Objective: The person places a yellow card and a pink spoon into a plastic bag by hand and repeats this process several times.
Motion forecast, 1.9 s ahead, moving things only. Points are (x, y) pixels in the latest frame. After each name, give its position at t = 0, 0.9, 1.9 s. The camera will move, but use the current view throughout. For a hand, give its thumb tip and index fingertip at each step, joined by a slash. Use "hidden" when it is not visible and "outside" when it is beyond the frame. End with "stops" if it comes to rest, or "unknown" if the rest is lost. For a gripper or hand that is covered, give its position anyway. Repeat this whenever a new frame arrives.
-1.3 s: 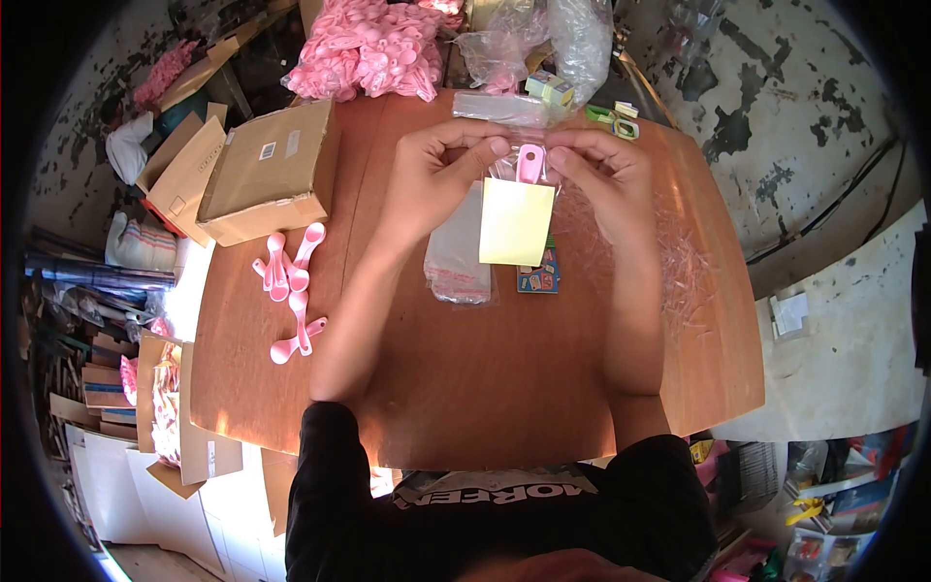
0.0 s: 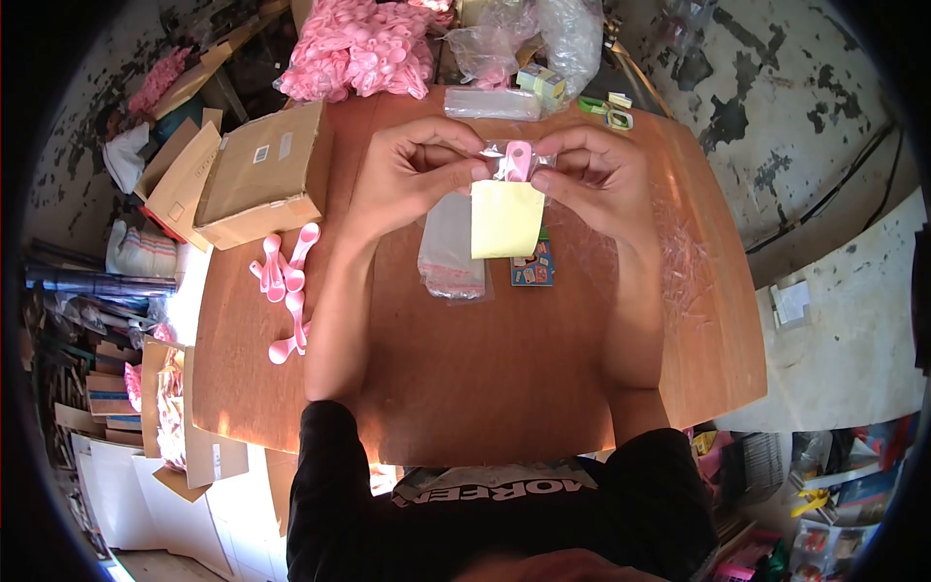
clear plastic bag with yellow card and pink spoon: (509, 208) (206, 469) hidden
left hand: (478, 163)/(479, 152) (187, 485)/(161, 470) outside
right hand: (537, 179)/(533, 156) (659, 558)/(660, 553) (528, 317)/(538, 311)

